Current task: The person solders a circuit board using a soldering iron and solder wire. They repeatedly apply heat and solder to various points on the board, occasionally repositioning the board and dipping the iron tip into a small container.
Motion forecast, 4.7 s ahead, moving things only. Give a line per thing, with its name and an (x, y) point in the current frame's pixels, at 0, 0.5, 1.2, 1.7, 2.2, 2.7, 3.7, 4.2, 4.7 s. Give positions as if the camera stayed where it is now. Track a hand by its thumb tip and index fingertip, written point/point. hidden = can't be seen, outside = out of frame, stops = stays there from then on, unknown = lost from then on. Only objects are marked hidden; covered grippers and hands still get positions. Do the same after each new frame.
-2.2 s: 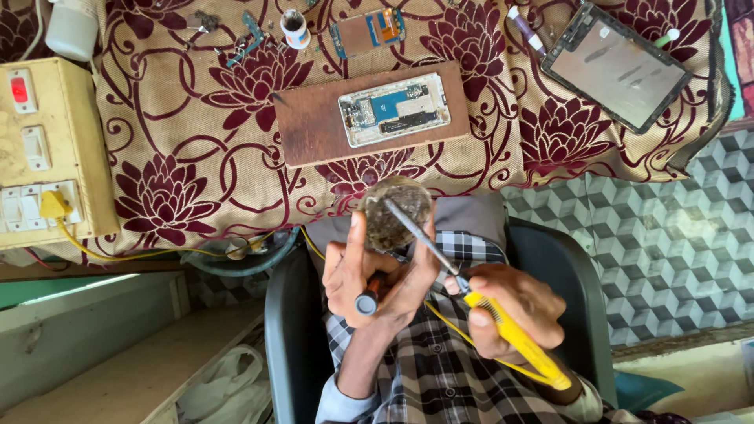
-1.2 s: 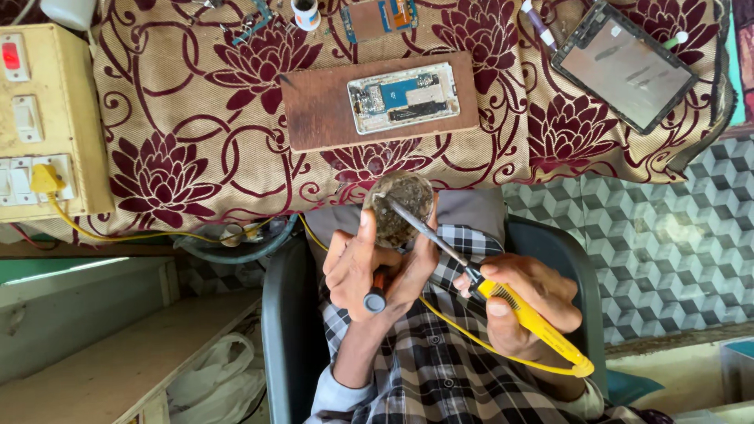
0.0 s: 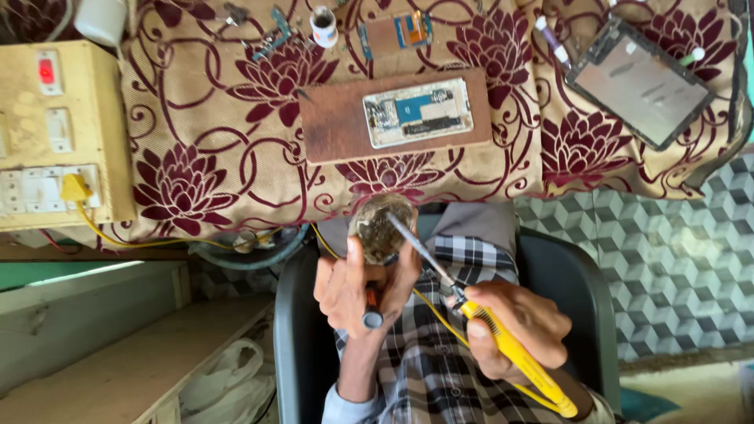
yellow soldering iron: (481, 316) (482, 313) (588, 253) (595, 141) (536, 103) (540, 113) (543, 117) (542, 118) (530, 117)
small round flux tin: (382, 228) (381, 233) (332, 156) (340, 119) stops
orange screwdriver with grey cap: (372, 311) (372, 318) (315, 204) (303, 153) (327, 145) (362, 122) (375, 125) (377, 122) (391, 129)
left hand: (407, 237)/(345, 238) (411, 241)/(346, 243) (354, 168)/(300, 152) (342, 125)/(280, 117) (347, 138)/(300, 118) (374, 120)/(351, 95) (378, 119)/(365, 93) (381, 121)/(376, 94) (389, 132)/(389, 92)
right hand: (478, 312)/(480, 283) (484, 314)/(481, 285) (595, 271)/(594, 237) (588, 146)/(612, 132) (535, 107)/(540, 93) (553, 117)/(545, 106) (564, 113)/(549, 108) (561, 119)/(549, 112) (545, 113)/(533, 108)

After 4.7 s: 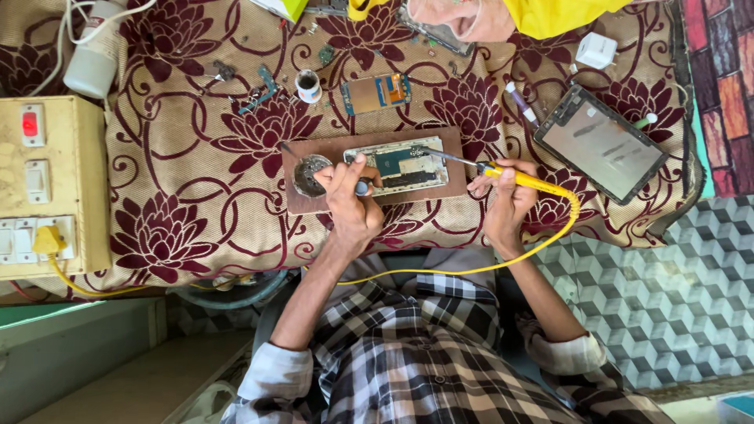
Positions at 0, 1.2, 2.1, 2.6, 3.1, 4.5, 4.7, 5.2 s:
orange screwdriver with grey cap: (363, 186) (363, 188) (363, 183) (368, 181) (376, 181) stops
left hand: (361, 186)/(360, 153) (364, 187)/(369, 160) (364, 180)/(366, 165) (366, 186)/(376, 169) (371, 193)/(381, 166) stops
right hand: (510, 171)/(499, 164) (507, 167)/(500, 169) (513, 163)/(506, 174) (512, 166)/(503, 169) (523, 171)/(513, 173) (507, 165)/(500, 171) (505, 164)/(498, 171) (508, 165)/(491, 165)

